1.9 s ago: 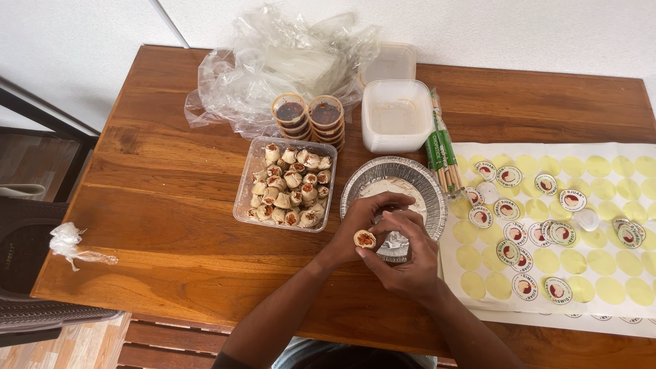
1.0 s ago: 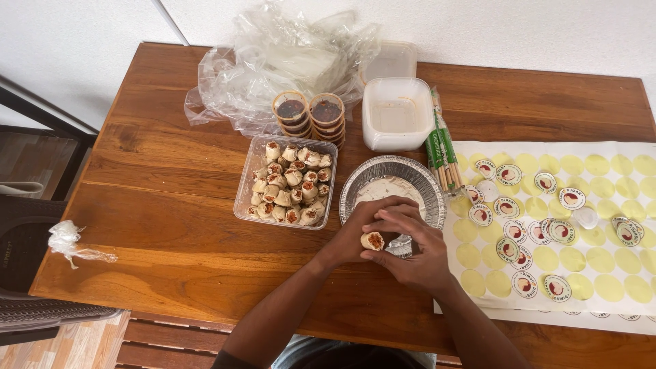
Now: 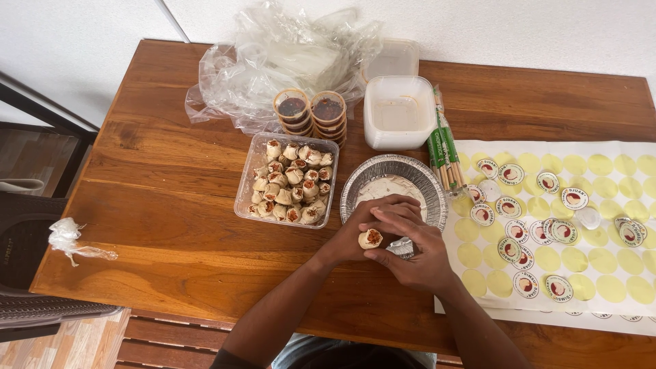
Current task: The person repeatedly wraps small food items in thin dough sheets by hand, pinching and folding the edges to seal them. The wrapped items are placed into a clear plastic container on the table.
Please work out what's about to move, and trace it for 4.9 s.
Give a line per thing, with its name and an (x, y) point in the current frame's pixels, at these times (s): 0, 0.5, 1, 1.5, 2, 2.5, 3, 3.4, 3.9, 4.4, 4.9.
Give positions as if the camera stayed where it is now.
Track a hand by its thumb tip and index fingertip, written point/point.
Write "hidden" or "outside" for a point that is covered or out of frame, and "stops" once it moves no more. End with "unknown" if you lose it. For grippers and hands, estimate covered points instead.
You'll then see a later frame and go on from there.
left hand: (400, 217)/(419, 196) (402, 216)/(422, 193) (406, 217)/(425, 193) (401, 222)/(421, 194) (400, 222)/(420, 194) (399, 225)/(419, 194) (396, 228)/(417, 194) (395, 227)/(416, 192) (393, 233)/(415, 195) (407, 242)/(418, 197) (413, 246)/(426, 202)

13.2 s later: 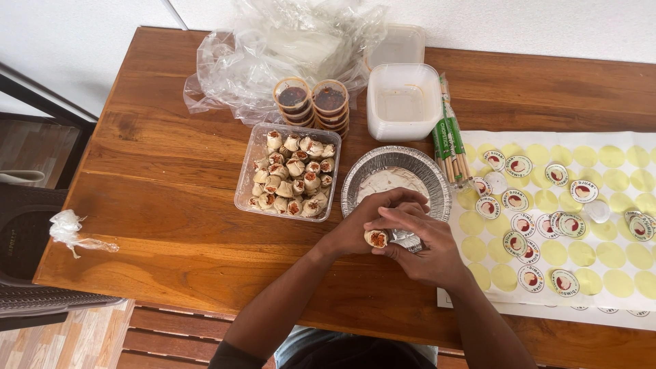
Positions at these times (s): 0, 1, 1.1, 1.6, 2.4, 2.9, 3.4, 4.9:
left hand: (406, 233)/(427, 192) (412, 223)/(431, 192) (411, 223)/(430, 192) (411, 218)/(430, 191) (415, 218)/(432, 195) (412, 219)/(430, 195) (412, 228)/(430, 197) (412, 233)/(430, 197)

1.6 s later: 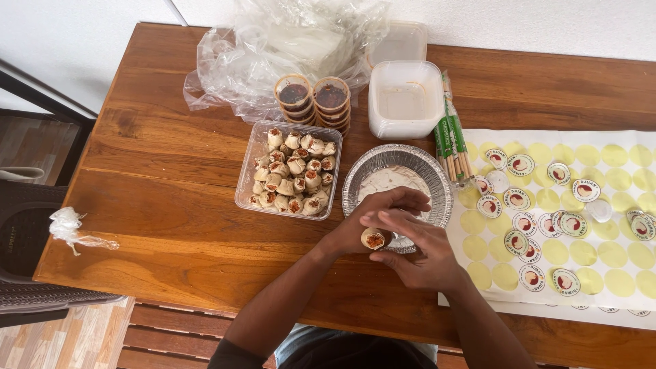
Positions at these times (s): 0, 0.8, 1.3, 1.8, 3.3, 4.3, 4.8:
left hand: (413, 215)/(433, 189) (417, 216)/(435, 192) (415, 217)/(432, 193) (414, 225)/(433, 195) (414, 231)/(432, 195) (410, 238)/(429, 194) (408, 232)/(429, 192)

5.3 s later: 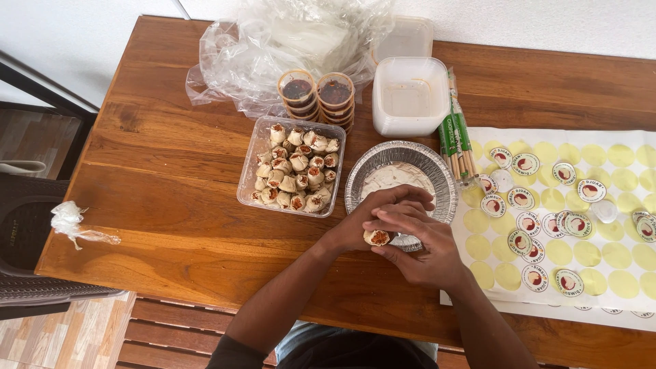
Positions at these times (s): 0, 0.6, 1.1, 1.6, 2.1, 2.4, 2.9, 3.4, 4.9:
small dumpling with orange topping: (377, 238) (410, 215) (431, 190) (426, 192) (427, 188) (426, 188) (428, 192) (408, 202) (403, 197)
left hand: (410, 207)/(436, 185) (414, 202)/(420, 178) (426, 206)/(423, 196) (425, 202)/(422, 195) (438, 228)/(432, 172) (435, 225)/(427, 170) (427, 207)/(430, 184) (411, 213)/(421, 175) (406, 199)/(412, 177)
right hand: (371, 248)/(377, 213) (406, 229)/(421, 184) (439, 196)/(434, 176) (436, 196)/(427, 184) (439, 196)/(432, 177) (438, 196)/(433, 176) (420, 202)/(451, 175) (404, 208)/(419, 187) (407, 224)/(429, 198)

